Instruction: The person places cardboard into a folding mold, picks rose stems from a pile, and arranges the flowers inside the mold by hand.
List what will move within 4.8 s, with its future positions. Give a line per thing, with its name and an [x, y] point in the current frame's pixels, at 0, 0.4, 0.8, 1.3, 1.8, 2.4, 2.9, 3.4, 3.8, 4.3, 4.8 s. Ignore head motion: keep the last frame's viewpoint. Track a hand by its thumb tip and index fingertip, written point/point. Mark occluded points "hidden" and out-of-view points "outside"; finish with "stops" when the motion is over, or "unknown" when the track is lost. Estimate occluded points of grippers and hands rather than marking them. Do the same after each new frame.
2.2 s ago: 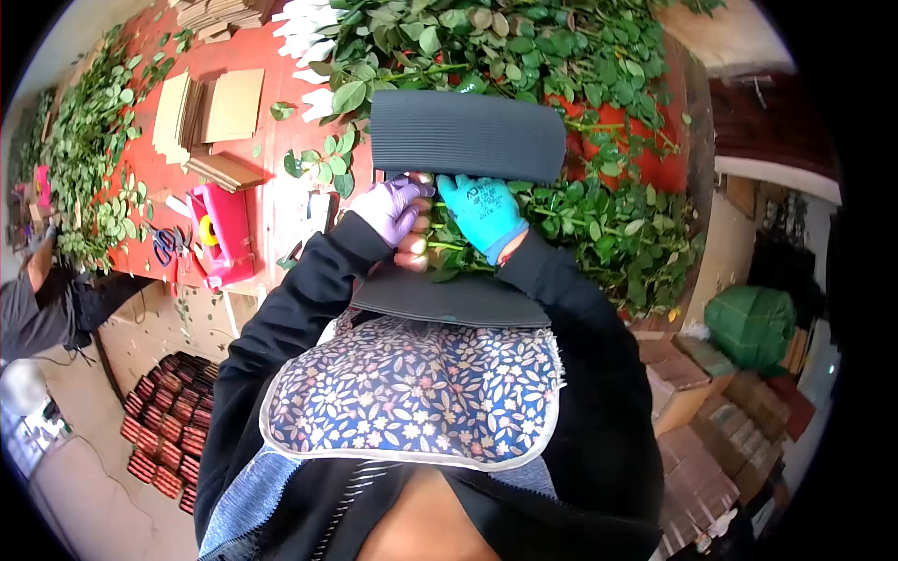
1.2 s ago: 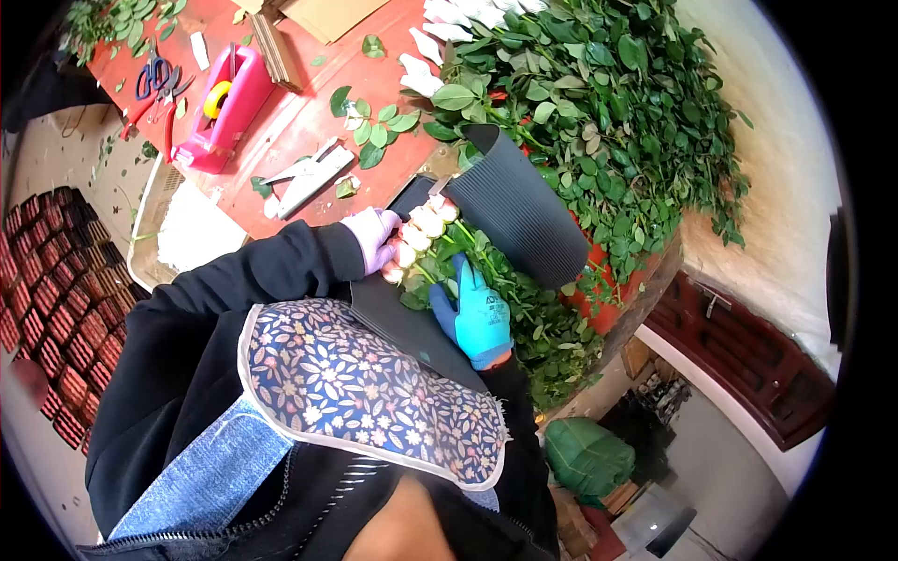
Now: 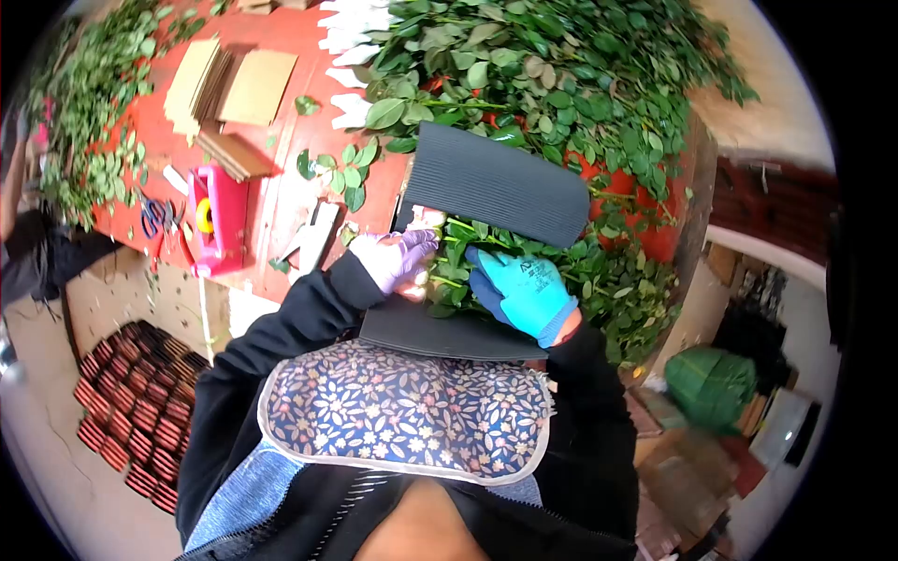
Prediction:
black corrugated wrapping sheet: [498, 185] [498, 185] [514, 184] [491, 235] [454, 229] [441, 251] [470, 256] [469, 254] [452, 257] [450, 268] [446, 266]
brown cardboard square: hidden hidden hidden hidden hidden [184, 103] [385, 243] [412, 244] [408, 230] [432, 238] [434, 238]
left hand: [417, 264]/[433, 243] [417, 265]/[437, 238] [419, 258]/[438, 227] [420, 236]/[441, 207] [329, 225]/[341, 208] [217, 138]/[206, 106] [385, 253]/[391, 241] [414, 255]/[398, 252] [385, 284]/[396, 289] [400, 275]/[404, 265] [402, 271]/[406, 241]
right hand: [477, 280]/[475, 253] [460, 260]/[457, 232] [595, 208]/[623, 166] [542, 241]/[514, 211] [433, 268]/[440, 233] [432, 282]/[440, 238] [452, 284]/[448, 258] [432, 277]/[414, 235] [417, 280]/[414, 231] [425, 282]/[422, 236] [431, 277]/[424, 238]

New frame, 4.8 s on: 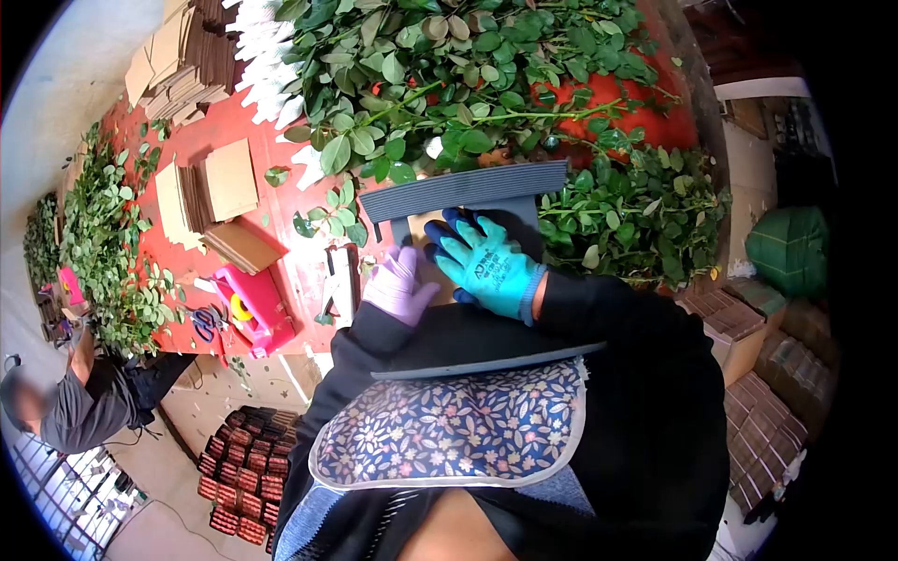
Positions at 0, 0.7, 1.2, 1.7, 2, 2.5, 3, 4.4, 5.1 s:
black corrugated wrapping sheet: [470, 266] [482, 257] [484, 247] [467, 244] stops
pink rose with leafy stem: hidden hidden hidden hidden [380, 27] [411, 71] [420, 97] [512, 289] [512, 289]
pink rose with leafy stem: hidden hidden hidden hidden hidden hidden hidden [403, 44] [551, 159]
white mesh bud sleeve: hidden hidden hidden hidden hidden hidden hidden [282, 129] [370, 170]
white mesh bud sleeve: hidden hidden hidden hidden hidden [318, 139] [320, 140] hidden [427, 301]
left hand: [431, 289]/[422, 259] [440, 283]/[425, 232] [444, 288]/[428, 237] [437, 280]/[432, 243] [448, 292]/[431, 243] [447, 292]/[439, 237] [446, 290]/[442, 238] [439, 312]/[437, 240] [434, 302]/[413, 242]
right hand: [459, 284]/[436, 250] [494, 314]/[489, 302] [495, 321]/[471, 304] [368, 36]/[367, 29] [383, 41]/[368, 29] [421, 85]/[406, 66] [452, 114]/[427, 96] [398, 78]/[382, 63] [606, 182]/[573, 157]

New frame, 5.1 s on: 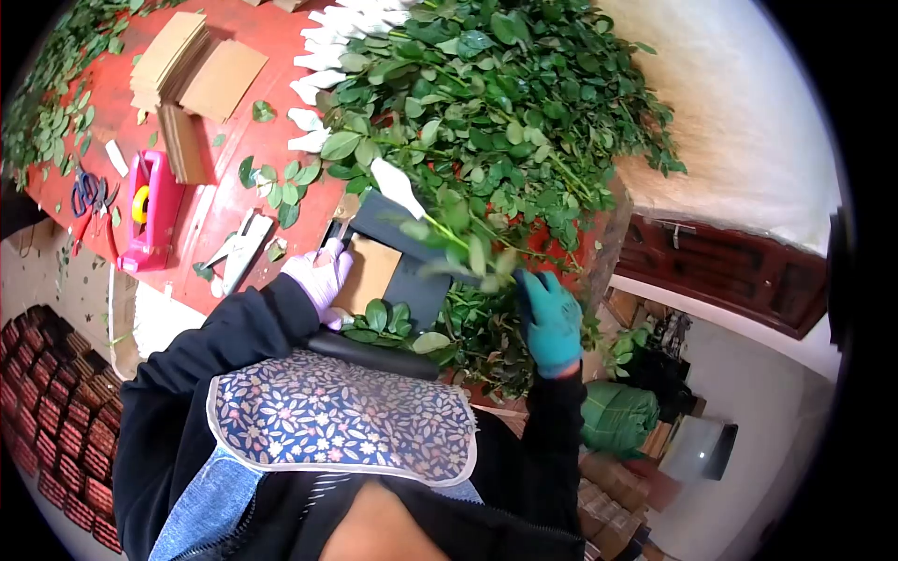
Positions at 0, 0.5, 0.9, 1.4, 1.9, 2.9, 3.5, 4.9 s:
pink rose with leafy stem: [491, 264] [437, 326] [437, 328] [428, 332] stops
pink rose with leafy stem: hidden hidden hidden [485, 77] [479, 96] [444, 315] [427, 320] [427, 320]
pink rose with leafy stem: hidden hidden hidden hidden hidden hidden [466, 73] [440, 299]
white mesh bud sleeve: [397, 187] [352, 295] [351, 302] hidden hidden hidden hidden hidden
white mesh bud sleeve: hidden hidden hidden hidden [361, 17] [355, 283] hidden hidden
left hand: [332, 319]/[343, 257] [329, 311]/[323, 264] [330, 317]/[351, 294] [333, 320]/[351, 297] [338, 322]/[354, 299] [342, 306]/[358, 291] [337, 311]/[360, 280] [327, 316]/[362, 282]
right hand: [530, 301]/[521, 274] [466, 337]/[460, 326] [455, 340]/[458, 315] [455, 79]/[462, 77] [453, 100]/[464, 82] [456, 328]/[459, 321] [437, 83]/[446, 76] [468, 323]/[461, 303]

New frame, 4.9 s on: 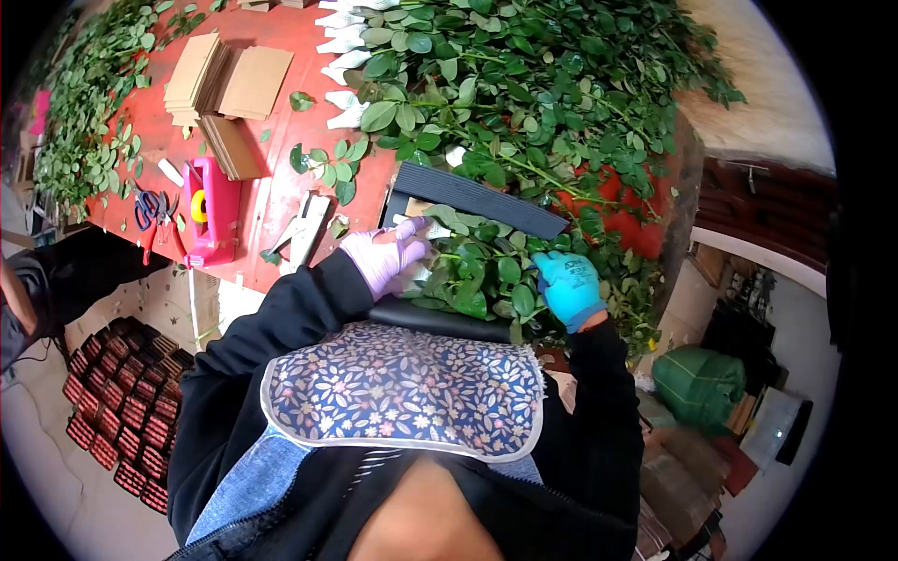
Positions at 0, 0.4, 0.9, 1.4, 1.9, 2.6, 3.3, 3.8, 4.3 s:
pink rose with leafy stem: [512, 257] [498, 243] stops
pink rose with leafy stem: hidden hidden hidden [503, 42] [510, 275] [524, 242] [526, 244] [521, 245] [518, 253]
white mesh bud sleeve: hidden hidden hidden outside [317, 262] [436, 197] [439, 223] [396, 209] [352, 191]
left hand: [396, 285]/[428, 246] [397, 281]/[434, 240] [404, 279]/[431, 249] [403, 273]/[428, 251] [422, 268]/[445, 230] [414, 272]/[446, 217] [422, 218]/[423, 211] [407, 215]/[403, 204] [324, 178]/[328, 177]
right hand: [547, 282]/[537, 261] [524, 276]/[529, 255] [501, 277]/[498, 259] [483, 70]/[480, 60] [546, 283]/[541, 267] [474, 228]/[470, 206] [472, 235]/[469, 223] stops

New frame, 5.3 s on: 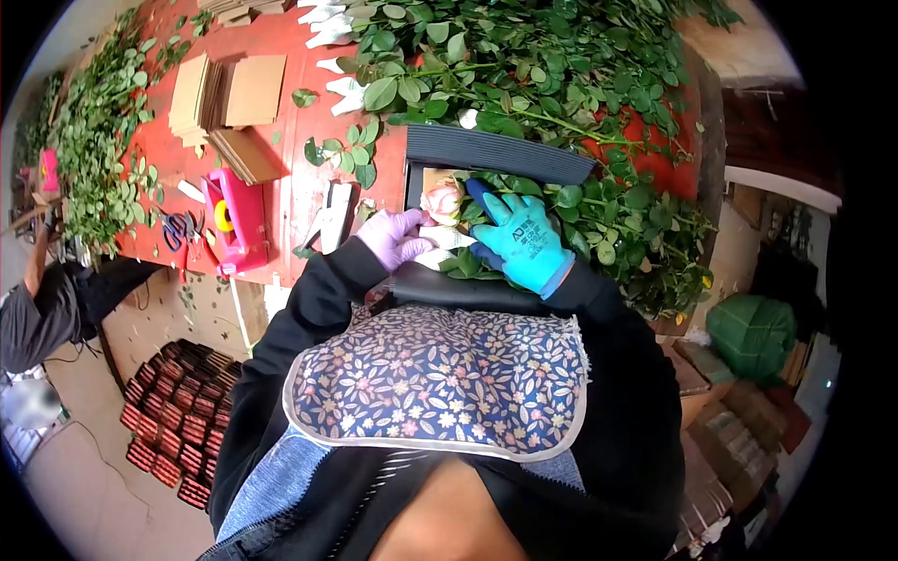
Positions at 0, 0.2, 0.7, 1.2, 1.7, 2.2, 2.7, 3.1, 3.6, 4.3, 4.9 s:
pink rose with leafy stem: [512, 273] [512, 273] [512, 273] [512, 273] [515, 258] [517, 258] [521, 255] [518, 261] [517, 257] [512, 265] [514, 267]
white mesh bud sleeve: [445, 237] [446, 239] [279, 284] hidden hidden hidden hidden hidden hidden hidden hidden
white mesh bud sleeve: [432, 259] [432, 259] [432, 259] [432, 259] [345, 235] hidden hidden hidden hidden hidden hidden
left hand: [430, 243]/[429, 232] [433, 233]/[429, 233] [276, 235]/[277, 239] [377, 261]/[372, 240] [334, 253]/[328, 254] [408, 268]/[422, 260] [399, 207]/[418, 188] [401, 226]/[411, 211] [415, 242]/[419, 232] [410, 270]/[444, 265] [434, 257]/[442, 241]
right hand: [485, 255]/[485, 235] [494, 250]/[488, 235] [490, 246]/[490, 234] [484, 270]/[476, 250] [468, 266]/[478, 262] [470, 267]/[485, 262] [471, 266]/[484, 261] [474, 266]/[485, 262] [475, 264]/[485, 260] [476, 244]/[471, 234] [471, 232]/[471, 218]

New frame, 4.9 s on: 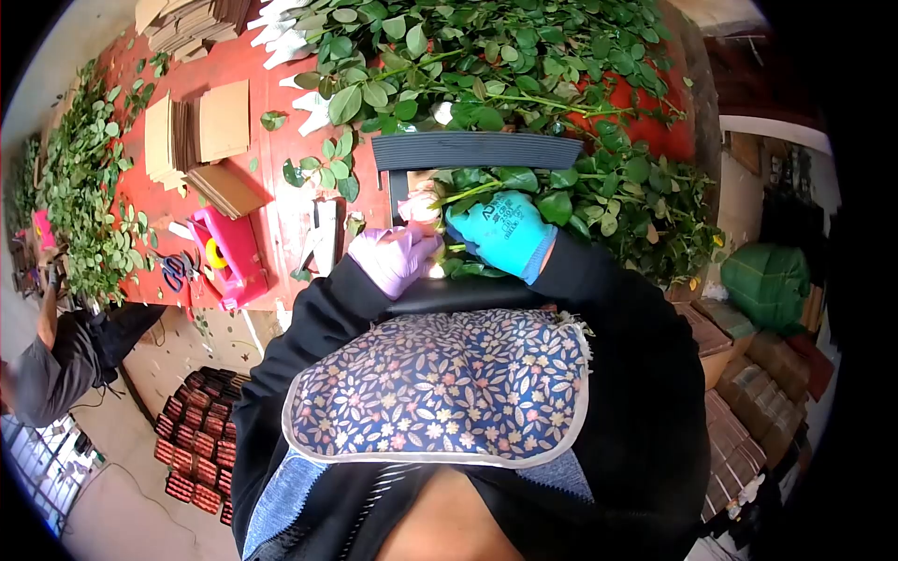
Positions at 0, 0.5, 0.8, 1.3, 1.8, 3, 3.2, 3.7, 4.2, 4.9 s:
black corrugated wrapping sheet: [470, 224] [470, 224] [470, 224] [470, 224] [470, 224] [470, 224] [470, 224] [470, 224] [470, 224] [479, 261]
pink rose with leafy stem: [512, 194] [511, 199] [512, 202] [513, 204] hidden hidden hidden hidden hidden [530, 177]
pink rose with leafy stem: [511, 180] [511, 180] [511, 180] [511, 180] [513, 182] [508, 178] [503, 170] [518, 169] [515, 165] [526, 159]
left hand: [425, 265]/[431, 247] [426, 257]/[436, 243] [425, 262]/[437, 243] [426, 253]/[440, 219] [422, 256]/[439, 224] [423, 251]/[433, 218] [427, 231]/[430, 215] [419, 240]/[433, 217] [436, 241]/[441, 182] [428, 231]/[436, 179]
right hand: [459, 234]/[457, 220] [462, 212]/[464, 198] [450, 214]/[461, 211] [461, 217]/[463, 205] [469, 183]/[469, 177] [458, 208]/[462, 200] [446, 196]/[452, 180] [466, 185]/[474, 180] [466, 175]/[471, 168] [552, 363]/[555, 319]

